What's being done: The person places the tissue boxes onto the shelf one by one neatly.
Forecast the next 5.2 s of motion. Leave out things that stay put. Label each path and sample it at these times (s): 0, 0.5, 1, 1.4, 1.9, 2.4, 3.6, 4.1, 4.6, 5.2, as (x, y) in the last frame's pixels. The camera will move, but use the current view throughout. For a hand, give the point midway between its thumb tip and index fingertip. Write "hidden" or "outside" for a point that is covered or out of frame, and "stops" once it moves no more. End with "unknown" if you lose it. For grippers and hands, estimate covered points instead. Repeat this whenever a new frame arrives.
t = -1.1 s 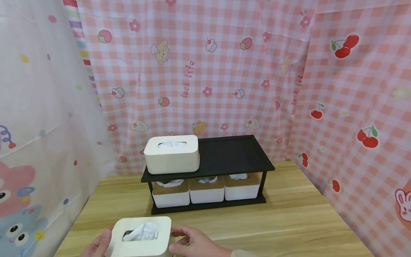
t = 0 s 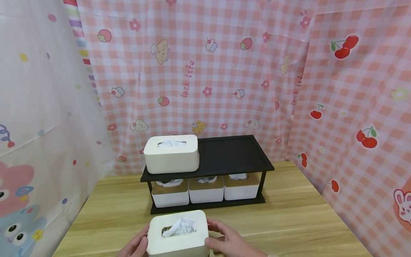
cream tissue box: (179, 236) (202, 233) (213, 231) (216, 230) (216, 230) (216, 229) (213, 227) (213, 227) (214, 225) (217, 223)
left hand: (151, 225) (175, 226) (187, 224) (190, 222) (190, 224) (190, 222) (187, 220) (187, 219) (188, 217) (191, 215)
right hand: (204, 224) (226, 221) (236, 218) (239, 216) (239, 215) (239, 215) (236, 211) (237, 210) (237, 209) (241, 207)

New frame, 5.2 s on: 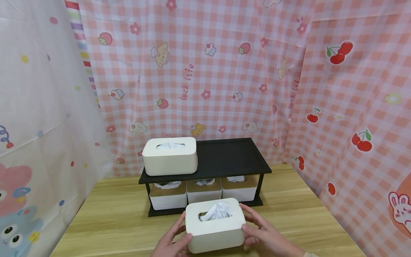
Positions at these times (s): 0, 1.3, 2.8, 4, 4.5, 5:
cream tissue box: (215, 225) (237, 209) (242, 183) (236, 168) (235, 164) (234, 160)
left hand: (188, 217) (207, 201) (213, 176) (209, 160) (208, 165) (210, 165)
right hand: (239, 209) (262, 196) (269, 174) (260, 159) stops

